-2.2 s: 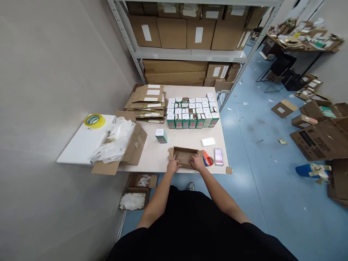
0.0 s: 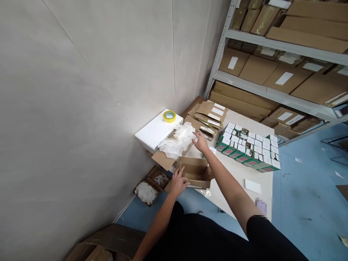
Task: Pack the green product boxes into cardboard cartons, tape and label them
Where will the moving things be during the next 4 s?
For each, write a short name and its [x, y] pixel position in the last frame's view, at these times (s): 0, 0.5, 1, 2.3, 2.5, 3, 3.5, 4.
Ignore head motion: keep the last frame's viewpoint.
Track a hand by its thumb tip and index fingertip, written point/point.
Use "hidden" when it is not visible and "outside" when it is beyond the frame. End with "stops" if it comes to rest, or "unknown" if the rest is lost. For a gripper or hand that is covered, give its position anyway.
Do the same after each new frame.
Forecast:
small brown cardboard carton: [195, 173] [193, 173] [196, 171] [228, 179] stops
green and white product box: [209, 152] [209, 152] [209, 152] [209, 152] [209, 152] [204, 151] [205, 147] [225, 162]
piece of white packing padding: [189, 131] [185, 127] [191, 132] [223, 177] [231, 183] [231, 183] [231, 183] hidden
left hand: [189, 184]/[187, 182] [185, 182]/[184, 181] [188, 180]/[188, 179] [218, 178]/[221, 177] [213, 164]/[217, 163] [205, 149]/[202, 144] [198, 143]/[196, 138] [216, 157]/[214, 150]
right hand: [193, 140]/[193, 133] [188, 133]/[185, 132] [195, 132]/[193, 130] [236, 171]/[236, 166] [228, 160]/[225, 156] [210, 148]/[207, 146] [214, 151]/[216, 151] [240, 171]/[236, 171]

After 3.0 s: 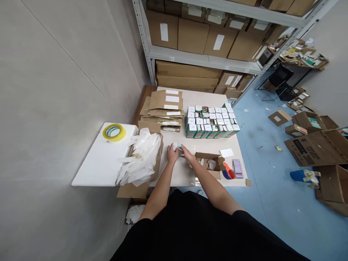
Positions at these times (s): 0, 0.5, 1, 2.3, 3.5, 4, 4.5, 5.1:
small brown cardboard carton: [208, 165] [208, 165] [208, 165] [215, 171] [168, 199] [162, 201] [170, 196] [201, 173]
green and white product box: [178, 149] [178, 145] [202, 151] [212, 173] [170, 201] [166, 200] [173, 196] [199, 173]
piece of white packing padding: hidden hidden hidden hidden [131, 168] [132, 165] [134, 159] [210, 157]
left hand: [178, 148]/[173, 144] [169, 148]/[164, 142] [191, 153]/[187, 146] [206, 179]/[207, 179] [164, 218]/[166, 216] [160, 219]/[162, 216] [168, 214]/[170, 211] [196, 186]/[197, 184]
right hand: [182, 146]/[179, 144] [187, 146]/[190, 144] [216, 156]/[213, 156] [229, 174]/[227, 165] [135, 173]/[128, 164] [129, 170]/[131, 169] [131, 164]/[130, 162] [213, 158]/[209, 155]

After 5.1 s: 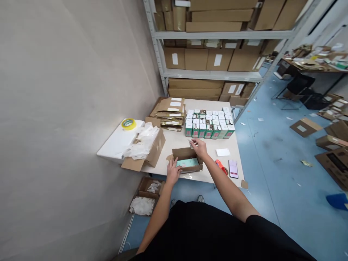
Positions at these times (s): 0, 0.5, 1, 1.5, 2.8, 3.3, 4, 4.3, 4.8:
small brown cardboard carton: [186, 160] [199, 155] [194, 158] [196, 160] [197, 156] [196, 157] stops
green and white product box: [188, 162] [196, 159] [196, 159] [196, 159] hidden hidden hidden hidden hidden
piece of white packing padding: [192, 144] [197, 157] [192, 156] [192, 156] hidden hidden hidden hidden hidden
orange and blue tape dispenser: [222, 167] [222, 167] [222, 167] [222, 167] [222, 167] [222, 167] [220, 167] [219, 162] [202, 156]
left hand: [180, 170]/[182, 169] [192, 163]/[193, 162] [182, 160]/[177, 153] [186, 172]/[188, 156] [188, 156]/[190, 147] [189, 164]/[192, 156] stops
right hand: [190, 142]/[189, 141] [202, 158]/[201, 152] [208, 162]/[212, 158] [206, 162]/[214, 159] [204, 162]/[205, 158] [207, 161]/[211, 156] [216, 172]/[218, 168] [217, 164]/[219, 164] [199, 161]/[202, 158]

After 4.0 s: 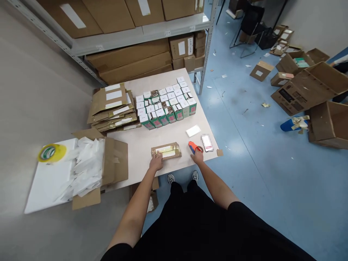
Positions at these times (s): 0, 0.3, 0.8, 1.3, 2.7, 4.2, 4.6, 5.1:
orange and blue tape dispenser: [195, 148] [191, 144] [169, 151] [170, 151] [169, 150] [167, 150] [168, 151] [178, 149]
left hand: [162, 165]/[162, 153] [163, 164]/[163, 154] [162, 164]/[164, 154] [163, 147]/[165, 144] [143, 149]/[147, 148] [155, 157]/[151, 151] [164, 161]/[159, 146] [167, 158]/[162, 145]
right hand: [192, 155]/[193, 150] [190, 148]/[192, 146] [167, 159]/[170, 153] [168, 159]/[170, 152] [167, 153]/[173, 150] [166, 152]/[172, 150] [166, 153]/[173, 149] [178, 151]/[184, 148]

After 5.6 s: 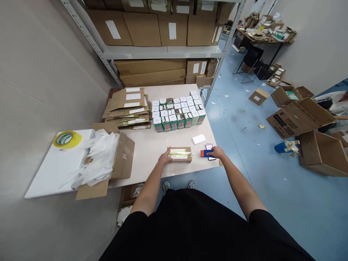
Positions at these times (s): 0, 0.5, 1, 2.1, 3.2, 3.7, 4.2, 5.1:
small brown cardboard carton: [179, 154] [175, 155] [159, 156] [181, 156] hidden [180, 159] [181, 157] [164, 158]
orange and blue tape dispenser: [207, 153] [200, 153] [170, 152] [203, 154] [164, 156] [180, 155] [203, 156] [168, 153]
left hand: [174, 160]/[170, 148] [169, 161]/[166, 148] [151, 155]/[149, 152] [177, 153]/[176, 154] unknown
right hand: [208, 154]/[212, 154] [199, 154]/[204, 154] [169, 152]/[176, 152] [202, 155]/[208, 155] [163, 158]/[169, 154] [180, 158]/[186, 155] [203, 157]/[209, 157] [167, 154]/[174, 153]

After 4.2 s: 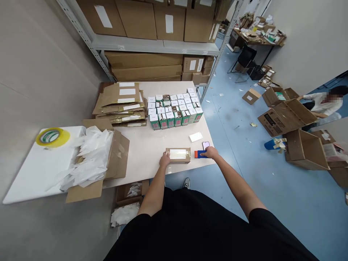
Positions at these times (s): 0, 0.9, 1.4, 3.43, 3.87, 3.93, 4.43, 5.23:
small brown cardboard carton: [178, 155] [164, 154] [165, 156] [171, 152] [172, 143] [171, 143] stops
orange and blue tape dispenser: [201, 154] [166, 151] [162, 151] [195, 154] stops
left hand: [168, 153]/[167, 154] [152, 148]/[152, 147] [154, 147]/[154, 145] [164, 146]/[163, 145] [165, 151]/[162, 144] [164, 151]/[161, 144] [166, 146]/[164, 140] [191, 138]/[189, 137]
right hand: [200, 155]/[206, 154] [165, 152]/[172, 151] [160, 152]/[167, 149] [175, 150]/[177, 149] [179, 145]/[178, 147] [178, 146]/[178, 146] [182, 141]/[185, 134] [195, 143]/[194, 141]

